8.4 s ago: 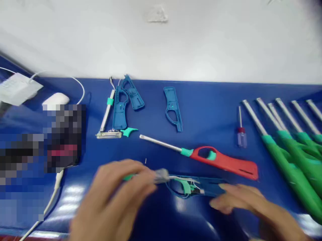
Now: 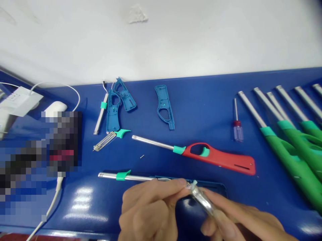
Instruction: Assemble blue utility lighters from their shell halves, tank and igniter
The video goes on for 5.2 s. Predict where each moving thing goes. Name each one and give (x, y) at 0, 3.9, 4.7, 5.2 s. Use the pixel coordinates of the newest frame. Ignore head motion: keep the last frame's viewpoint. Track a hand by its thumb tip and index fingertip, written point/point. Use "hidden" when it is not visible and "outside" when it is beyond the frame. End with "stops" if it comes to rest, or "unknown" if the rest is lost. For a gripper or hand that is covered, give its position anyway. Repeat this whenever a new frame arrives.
clear plastic fuel tank: (203, 200) hidden hidden (207, 193)
open blue lighter body with metal tube: (174, 182) (177, 185) (178, 184) (179, 186)
left hand: (166, 191)/(185, 195) (171, 184)/(187, 180) (170, 184)/(188, 181) (172, 186)/(188, 184)

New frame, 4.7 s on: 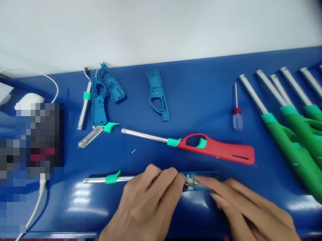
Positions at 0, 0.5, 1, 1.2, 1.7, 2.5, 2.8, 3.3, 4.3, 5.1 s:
clear plastic fuel tank: hidden (203, 186) (206, 185) (207, 185) (206, 184) (208, 184) (208, 183) (204, 180) (203, 174) (201, 175)
left hand: (163, 181)/(182, 176) (166, 182)/(183, 179) (172, 185)/(180, 177) (179, 193)/(183, 188) (182, 192)/(188, 187) (174, 189)/(185, 189) (172, 189)/(186, 190) (173, 189)/(185, 186) (176, 189)/(184, 185) (161, 187)/(187, 184)

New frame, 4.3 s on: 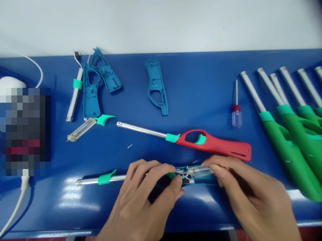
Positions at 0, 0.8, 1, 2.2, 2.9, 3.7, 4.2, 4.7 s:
clear plastic fuel tank: (200, 171) (198, 171) (201, 171) (200, 171) (199, 172) (199, 172) (193, 172) (191, 178)
open blue lighter body with metal tube: (172, 175) (172, 175) (171, 174) (172, 174) (171, 175) (172, 175) (167, 176) (165, 182)
left hand: (173, 185)/(181, 181) (158, 183)/(185, 180) (159, 183)/(184, 180) (155, 184)/(184, 181) (157, 182)/(182, 179) (161, 187)/(183, 184) (151, 185)/(178, 184) (168, 194)/(199, 185)
right hand: (214, 167)/(205, 166) (206, 173)/(204, 170) (208, 173)/(211, 167) (212, 169)/(220, 174) (211, 166)/(222, 175) (207, 168)/(225, 178) (203, 169)/(222, 174) (197, 179)/(219, 174)

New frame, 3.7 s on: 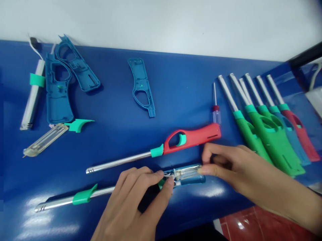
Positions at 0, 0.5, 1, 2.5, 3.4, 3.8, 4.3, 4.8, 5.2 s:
clear plastic fuel tank: (188, 172) (182, 172) (181, 179) (183, 179) (185, 177) (183, 177) (184, 177) (181, 177) (181, 178)
open blue lighter body with metal tube: (162, 179) (157, 181) (156, 188) (155, 189) (151, 200) (153, 190) (153, 189) stops
left hand: (152, 194)/(174, 186) (141, 193)/(169, 188) (159, 200)/(188, 185) (148, 199)/(176, 180) (101, 219)/(122, 213) (144, 217)/(163, 201) (143, 219)/(161, 203) (141, 213)/(160, 201) (146, 209)/(164, 197)
right hand: (194, 167)/(210, 173) (191, 168)/(207, 170) (186, 179)/(205, 171) (190, 183)/(205, 179) (206, 200)/(203, 204) (192, 198)/(175, 192) (199, 189)/(182, 182) (203, 192)/(177, 182) (202, 197)/(177, 186)

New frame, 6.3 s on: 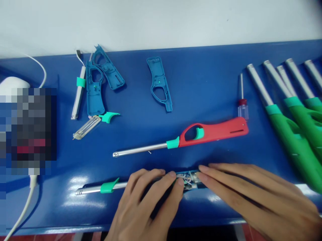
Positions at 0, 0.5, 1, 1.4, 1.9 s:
clear plastic fuel tank: (198, 177) (198, 176) (198, 177) (208, 176) (204, 175)
left hand: (165, 195)/(184, 184) (173, 197)/(190, 184) (158, 194)/(191, 183) (163, 194)/(191, 185) (158, 191)/(192, 187)
right hand: (232, 200)/(199, 179) (231, 196)/(200, 181) (236, 201)/(199, 183) (228, 175)/(222, 169) (213, 169)/(221, 169)

